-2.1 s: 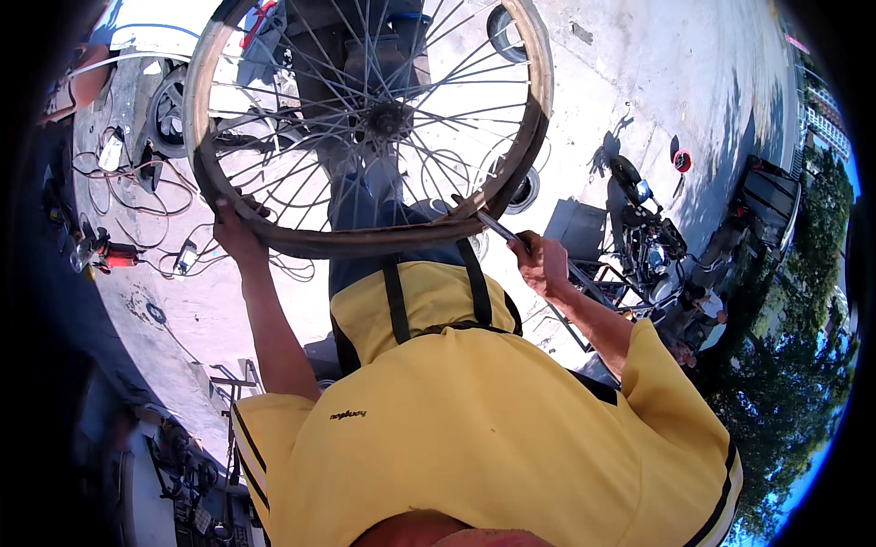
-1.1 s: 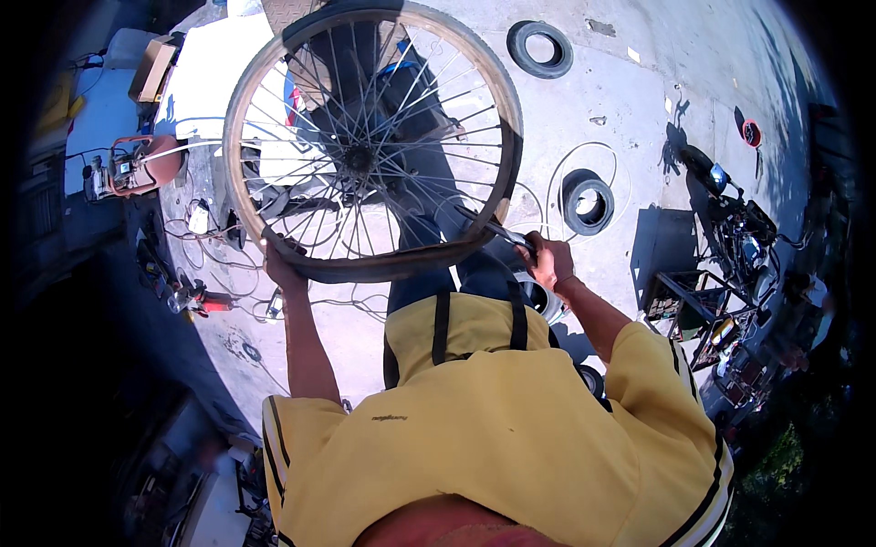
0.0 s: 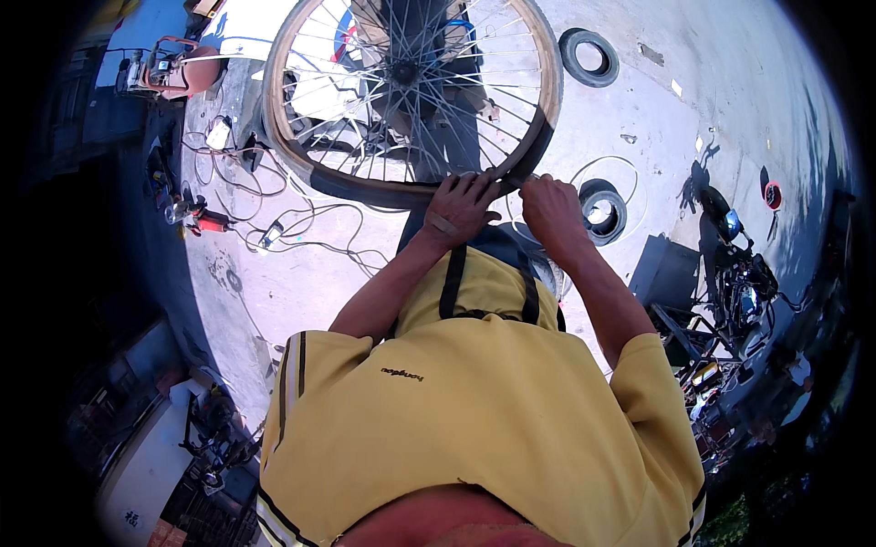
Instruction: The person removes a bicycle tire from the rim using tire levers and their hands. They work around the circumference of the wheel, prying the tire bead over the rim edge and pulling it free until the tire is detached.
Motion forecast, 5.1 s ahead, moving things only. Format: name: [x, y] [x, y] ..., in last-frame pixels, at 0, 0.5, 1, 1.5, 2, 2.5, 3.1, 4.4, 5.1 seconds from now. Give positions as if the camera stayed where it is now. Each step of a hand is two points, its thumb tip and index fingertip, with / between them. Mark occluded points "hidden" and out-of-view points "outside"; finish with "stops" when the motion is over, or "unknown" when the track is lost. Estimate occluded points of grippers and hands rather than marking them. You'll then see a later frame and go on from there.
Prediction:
spoked bicycle wheel with tire: [405, 72] [400, 69] [402, 75] [415, 73] [430, 77] [403, 80] [434, 83] [404, 95] [396, 83]
metal tire lever: [520, 183] [601, 139] [537, 165] [535, 143] [501, 145] [521, 168] [526, 175] [522, 211] [522, 202]
left hand: [491, 213]/[492, 182] [485, 197]/[490, 185] [466, 195]/[480, 173] [485, 206]/[472, 183] [502, 212]/[486, 195] [413, 169]/[371, 152] [325, 156]/[334, 164] [312, 170]/[321, 173] [309, 157]/[299, 163]
right hand: [530, 197]/[533, 201] [631, 170]/[630, 157] [557, 169]/[554, 164] [561, 136]/[557, 135] [514, 122]/[516, 115] [531, 168]/[534, 170] [543, 175]/[536, 189] [533, 235]/[535, 214] [533, 223]/[537, 207]

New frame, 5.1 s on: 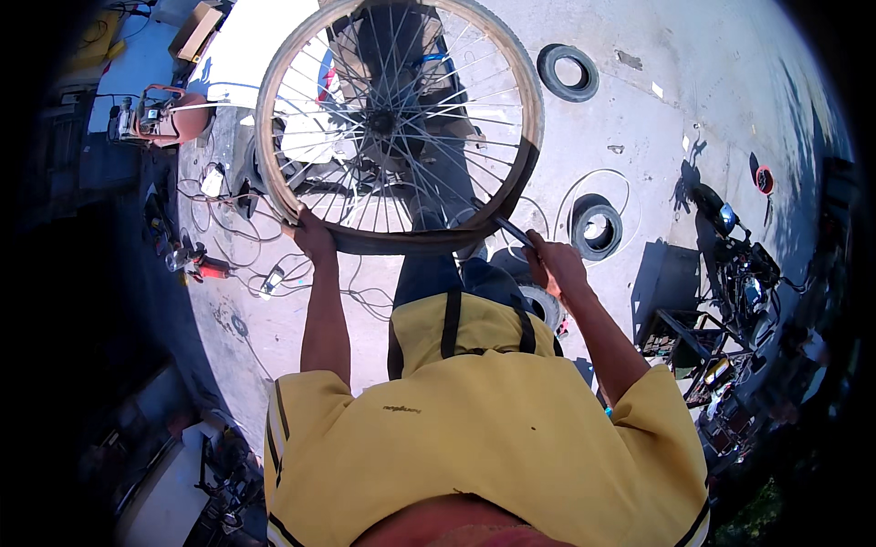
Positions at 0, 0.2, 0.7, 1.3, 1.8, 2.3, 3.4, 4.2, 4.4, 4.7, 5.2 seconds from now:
spoked bicycle wheel with tire: [383, 123] [388, 116] [386, 109] [392, 110] [401, 122] [411, 122] [409, 108] [414, 123] [413, 121] [411, 119] [402, 117]
metal tire lever: [516, 232] [518, 231] [511, 217] [525, 167] [500, 171] [490, 176] [514, 199] [512, 252] [511, 253] [510, 253] [501, 242]
left hand: [304, 204]/[295, 209] [387, 210]/[358, 190] [478, 235]/[480, 224] [461, 248]/[470, 217] [485, 251]/[464, 228] [487, 241]/[473, 226] [337, 207]/[333, 217] [318, 211]/[324, 213] [318, 212]/[325, 214] [318, 212]/[323, 214] [331, 210]/[329, 216]
right hand: [529, 253]/[531, 237] [529, 247]/[536, 239] [550, 237]/[544, 240] [560, 158]/[565, 152] [512, 147]/[520, 137] [496, 145]/[496, 130] [536, 205]/[520, 194] [523, 270]/[523, 250] [524, 274]/[521, 253] [524, 276]/[521, 253] [520, 264]/[516, 245]

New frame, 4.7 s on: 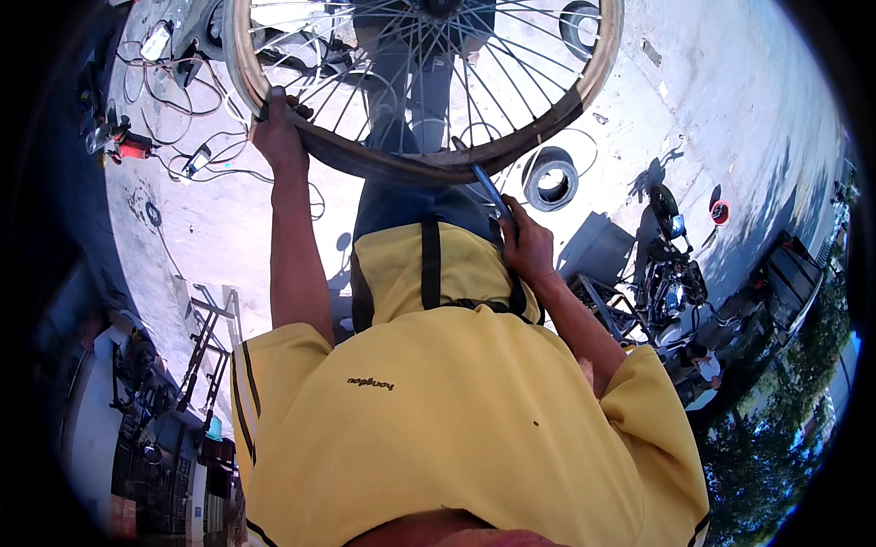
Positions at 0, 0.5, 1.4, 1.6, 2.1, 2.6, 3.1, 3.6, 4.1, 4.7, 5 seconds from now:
spoked bicycle wheel with tire: [437, 11] [428, 5] outside outside outside [439, 5] [440, 9] [431, 8] [452, 4] outside outside
metal tire lever: [494, 194] [483, 177] [513, 173] [515, 165] [594, 143] [511, 120] [488, 119] [524, 148] [506, 170] [494, 188] [494, 199]
left hand: [278, 92]/[281, 95] [295, 92]/[289, 98] [459, 153]/[455, 126] [469, 146]/[466, 131] [461, 179]/[454, 150] [437, 194]/[425, 158] [454, 194]/[444, 161] [381, 164]/[329, 152] [377, 142]/[387, 136] [377, 145]/[385, 133] [377, 144]/[386, 129]
right hand: [502, 224]/[506, 198] [497, 207]/[499, 186] [533, 193]/[537, 192] [549, 192]/[549, 187] [639, 169]/[639, 165] [542, 105]/[549, 99] [514, 98]/[525, 87] [519, 164]/[520, 168] [520, 173]/[513, 169] [500, 216]/[499, 195] [495, 217]/[498, 191]

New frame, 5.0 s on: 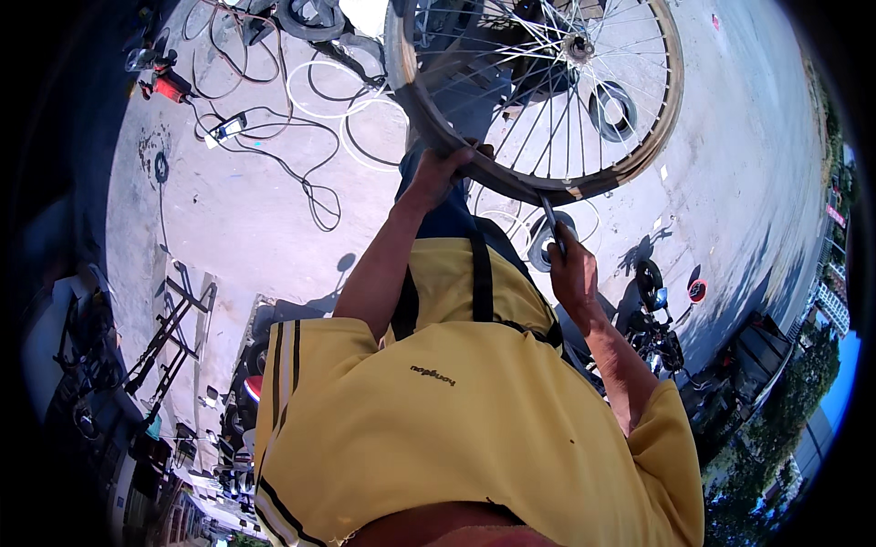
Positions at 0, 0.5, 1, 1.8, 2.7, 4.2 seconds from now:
spoked bicycle wheel with tire: [568, 51] [570, 49] [559, 43] [532, 25] [526, 18] [538, 29]
metal tire lever: [554, 228] [527, 210] [520, 204] [470, 196] [508, 218] [529, 198]
left hand: [470, 150]/[473, 142] [402, 87]/[428, 92] [385, 81]/[414, 99] [377, 107]/[407, 107] [411, 97]/[380, 103] [513, 187]/[532, 155]
right hand: [554, 245]/[557, 223] [523, 236]/[536, 219] [516, 222]/[521, 223] [474, 221]/[476, 216] [554, 228]/[529, 225] [612, 131]/[598, 133]

